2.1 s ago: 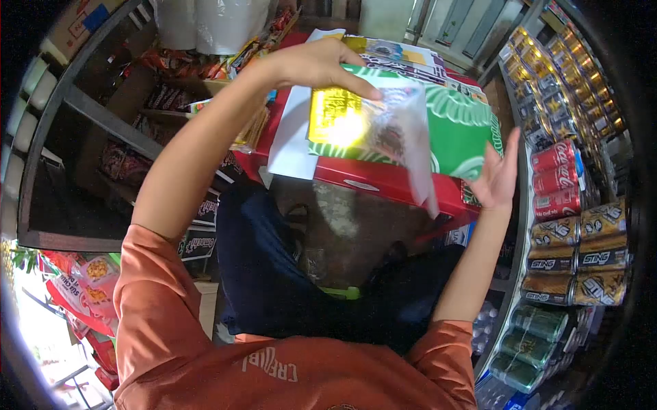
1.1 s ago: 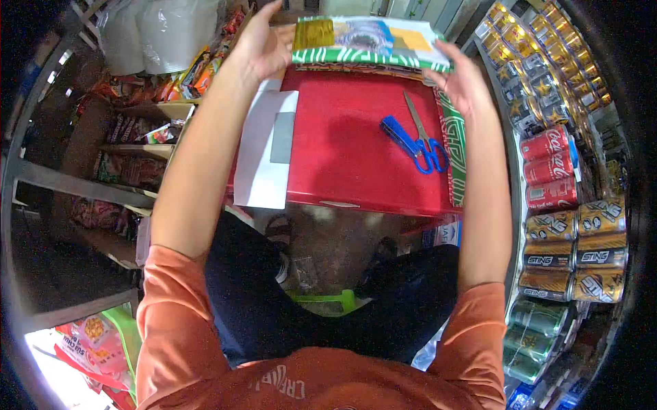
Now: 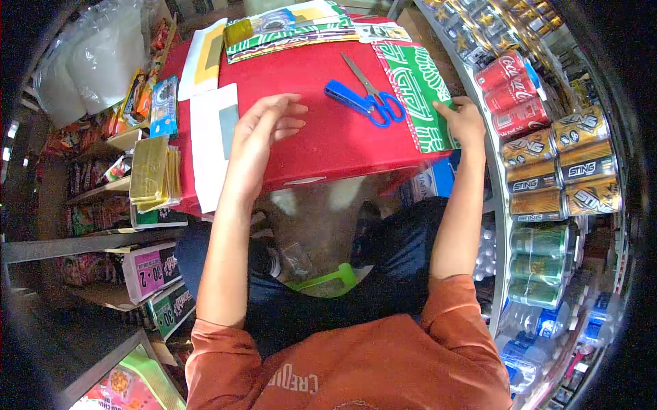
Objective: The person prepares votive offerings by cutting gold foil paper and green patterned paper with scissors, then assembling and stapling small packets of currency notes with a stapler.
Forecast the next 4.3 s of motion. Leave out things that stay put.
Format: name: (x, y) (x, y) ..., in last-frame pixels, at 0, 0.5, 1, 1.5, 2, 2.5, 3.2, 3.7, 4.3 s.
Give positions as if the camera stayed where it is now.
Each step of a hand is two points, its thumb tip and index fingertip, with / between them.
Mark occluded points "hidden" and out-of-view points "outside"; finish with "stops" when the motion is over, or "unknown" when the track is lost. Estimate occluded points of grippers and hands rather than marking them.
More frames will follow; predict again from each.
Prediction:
green patterned paper sheet: (419, 97) (441, 87) (245, 100) (249, 106) (250, 108) (256, 107) (292, 113) (308, 120) (306, 122)
blue stapler: (349, 97) (349, 97) (349, 97) (346, 98) (363, 76) (356, 48) stops
blue-handled scissors: (374, 95) (374, 95) (374, 95) (374, 95) (374, 95) (367, 94) (409, 91) stops
left hand: (279, 101)/(297, 99) (298, 108)/(314, 96) (214, 95)/(235, 84) (215, 95)/(230, 86) (217, 96)/(232, 89) (224, 97)/(239, 89) (251, 101)/(276, 103) (261, 109)/(258, 96) (316, 145)/(293, 114)
right hand: (436, 104)/(455, 102) (465, 85)/(480, 79) (358, 92)/(368, 78) (348, 107)/(361, 92) (368, 87)/(378, 85) (362, 112)/(390, 93) (361, 86)/(375, 80) (351, 100)/(361, 85) (317, 122)/(324, 91)

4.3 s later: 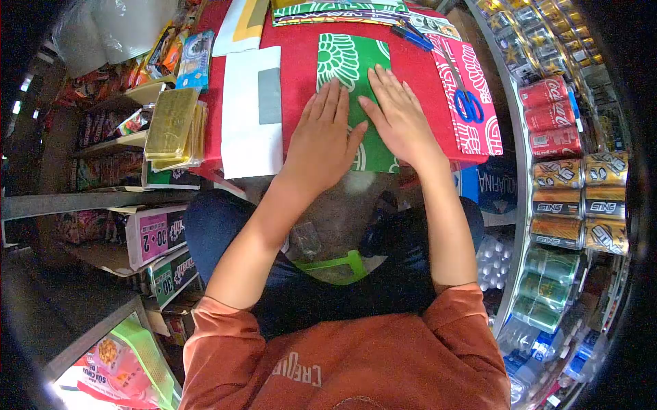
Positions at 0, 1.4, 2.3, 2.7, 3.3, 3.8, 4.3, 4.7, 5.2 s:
green patterned paper sheet: (357, 97) (357, 97) (357, 97) (358, 99) (361, 82) (355, 83) stops
blue stapler: (413, 36) (320, 45) (384, 55) (388, 32) (399, 90) (412, 152) (327, 43) (337, 71) (338, 143)
left hand: (363, 125)/(342, 88) (361, 121)/(338, 87) (361, 122)/(341, 86) (372, 164)/(367, 104) (380, 146)/(365, 92) (379, 149)/(361, 93) (294, 67)/(292, 47) (316, 57)/(311, 33) (327, 78)/(332, 51)
right hand: (365, 102)/(376, 71) (317, 53)/(325, 35) (384, 64)/(388, 50) (388, 39)/(392, 26) (399, 100)/(400, 86) (416, 163)/(415, 146) (327, 54)/(332, 40) (328, 80)/(330, 65) (346, 154)/(342, 134)

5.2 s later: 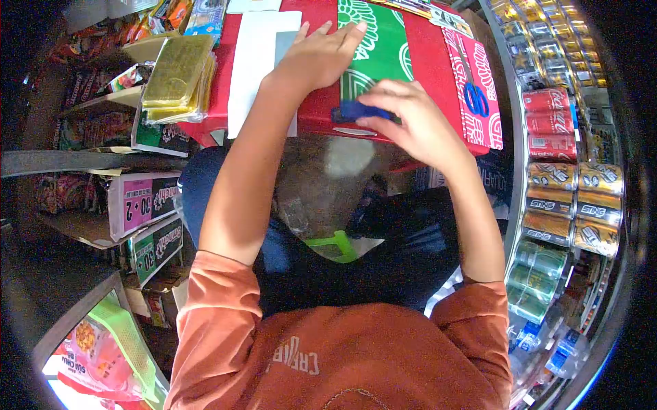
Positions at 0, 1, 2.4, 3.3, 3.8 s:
blue stapler: (359, 112) (440, 79) stops
white paper with silver patch: (259, 64) (259, 64) (327, 64) (338, 66) (382, 63)
left hand: (351, 48)/(358, 24) (321, 16)/(310, 4) (302, 53)/(293, 23) (312, 66)/(300, 26) (323, 59)/(314, 30)
right hand: (367, 123)/(364, 103) (341, 90)/(349, 60) (334, 42)/(346, 53) (353, 44)/(367, 48) (428, 54)/(424, 61)

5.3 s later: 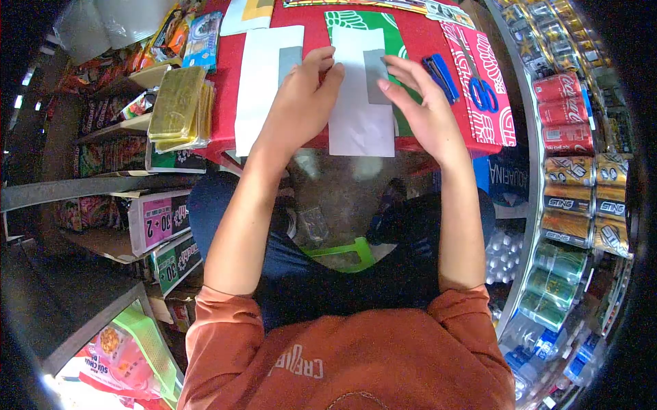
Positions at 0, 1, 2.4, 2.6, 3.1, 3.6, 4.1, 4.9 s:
white paper with silver patch: (360, 92) (372, 91) (380, 100) (382, 99) (385, 106) (386, 90) (401, 87) (391, 92)
left hand: (338, 68)/(331, 55) (365, 54)/(368, 58) (369, 52)/(367, 44) (368, 51)/(367, 45) (367, 51)/(367, 47) (355, 45)/(361, 42) (377, 77)/(383, 76) (369, 62)/(375, 62)
right hand: (381, 85)/(389, 60) (405, 81)/(404, 49) (417, 71)/(411, 58) (421, 70)/(413, 56) (453, 63)/(446, 52) (385, 102)/(383, 79) (401, 88)/(399, 77) (387, 95)/(386, 82)

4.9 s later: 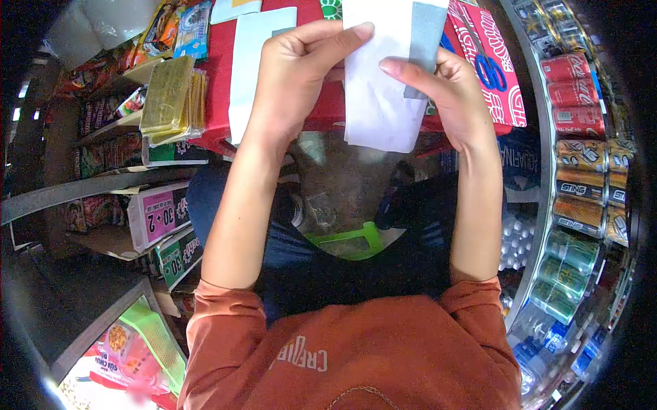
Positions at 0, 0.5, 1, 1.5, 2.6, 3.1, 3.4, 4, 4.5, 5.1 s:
white paper with silver patch: (390, 67) (373, 58) (354, 58) (345, 57) (373, 42) (385, 42) (393, 44) (407, 52) (417, 64) (429, 69)
left hand: (363, 34)/(370, 35) (329, 6)/(345, 12) (301, 1)/(323, 5) (285, 3)/(299, 6) (342, 13)/(346, 21) (361, 23)/(360, 28) (367, 28)/(365, 39) (381, 41)/(377, 49) (394, 61)/(388, 62) (402, 68)/(393, 72)
right hand: (386, 70)/(384, 57) (374, 91)/(371, 81) (355, 106)/(354, 88) (337, 104)/(342, 95) (416, 36)/(398, 31) (430, 31)/(412, 23) (441, 31)/(423, 23) (462, 28)/(442, 19) (486, 29)/(465, 19) (504, 33)/(486, 20)

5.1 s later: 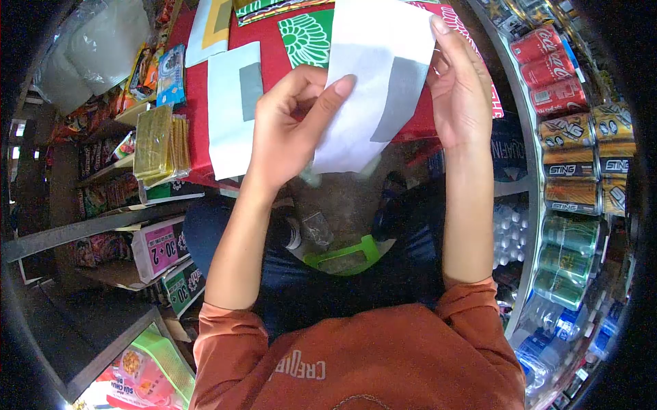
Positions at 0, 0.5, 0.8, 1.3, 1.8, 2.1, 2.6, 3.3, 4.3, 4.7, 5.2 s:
white paper with silver patch: (374, 84) (331, 67) (319, 71) (303, 77) (282, 81) (293, 81) (273, 79) (312, 65) (334, 45) stops
white paper with gold patch: (209, 29) (209, 29) (209, 29) (209, 29) (209, 29) (209, 29) (209, 29) (209, 29) (209, 29) (148, 54) (160, 38)
left hand: (345, 90)/(340, 95) (299, 60)/(303, 65) (279, 54)/(286, 61) (261, 50)/(267, 59) (232, 51)/(242, 50) (241, 51)/(249, 53) (214, 53)/(225, 50) (252, 48)/(267, 45) (179, 65)/(192, 52) (162, 66)/(181, 63) (158, 73)/(183, 54)
right hand: (446, 27)/(429, 18) (366, 59)/(356, 61) (349, 76)/(343, 78) (334, 100)/(331, 100) (328, 115)/(325, 112) (317, 120)/(321, 123) (324, 124)/(321, 124) (357, 108)/(364, 122) (191, 42)/(208, 22) (192, 48)/(205, 23) (216, 10)/(223, 10)

